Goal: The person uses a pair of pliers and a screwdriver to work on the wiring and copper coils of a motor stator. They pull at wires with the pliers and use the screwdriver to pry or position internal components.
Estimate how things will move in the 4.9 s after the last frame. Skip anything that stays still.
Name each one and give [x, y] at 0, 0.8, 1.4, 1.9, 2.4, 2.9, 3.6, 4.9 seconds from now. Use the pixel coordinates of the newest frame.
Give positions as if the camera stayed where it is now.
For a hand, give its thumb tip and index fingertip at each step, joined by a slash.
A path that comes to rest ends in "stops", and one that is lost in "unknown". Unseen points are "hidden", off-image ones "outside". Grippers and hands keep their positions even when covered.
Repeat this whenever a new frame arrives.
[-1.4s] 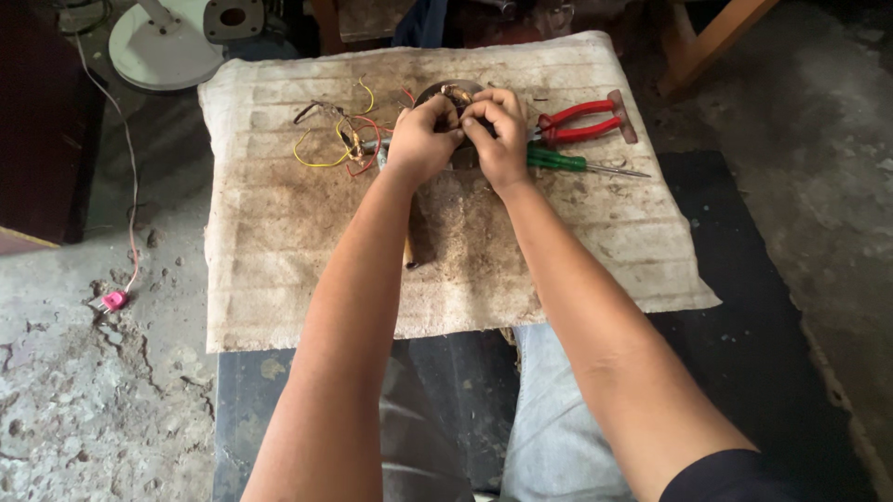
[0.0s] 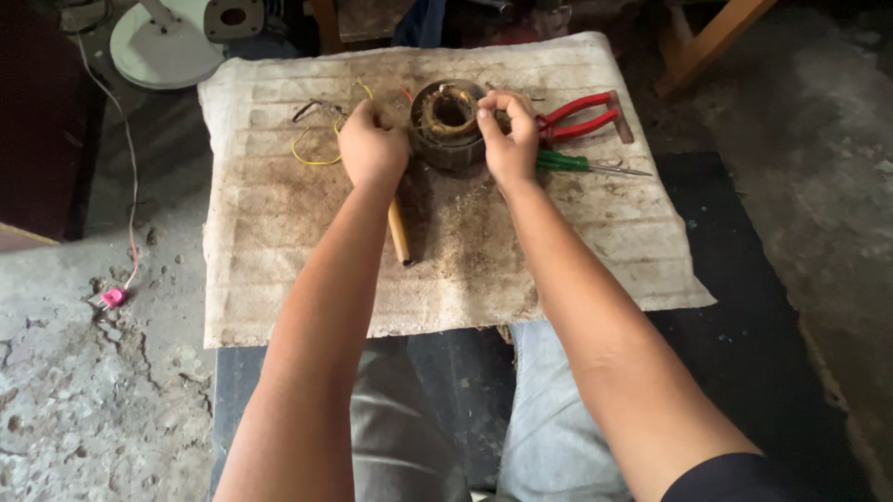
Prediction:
left hand: [385, 124]/[382, 124] [461, 130]/[459, 123] [458, 133]/[450, 127] [456, 134]/[454, 129] [459, 136]/[448, 122] [453, 133]/[452, 126] [456, 126]/[450, 125] [458, 138]/[437, 127]
right hand: [480, 115]/[483, 112] [468, 128]/[473, 121] [468, 126]/[472, 121] [470, 127]/[472, 120] [466, 129]/[467, 120] [481, 119]/[481, 112] [481, 119]/[481, 116] [459, 129]/[462, 111]

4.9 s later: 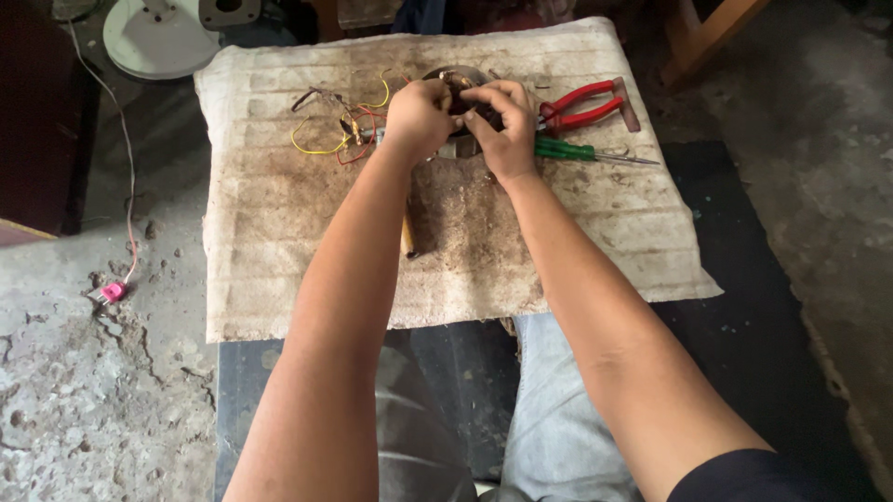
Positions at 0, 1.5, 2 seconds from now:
right hand: [463, 116]/[465, 97] [491, 101]/[505, 97] [497, 94]/[509, 92]

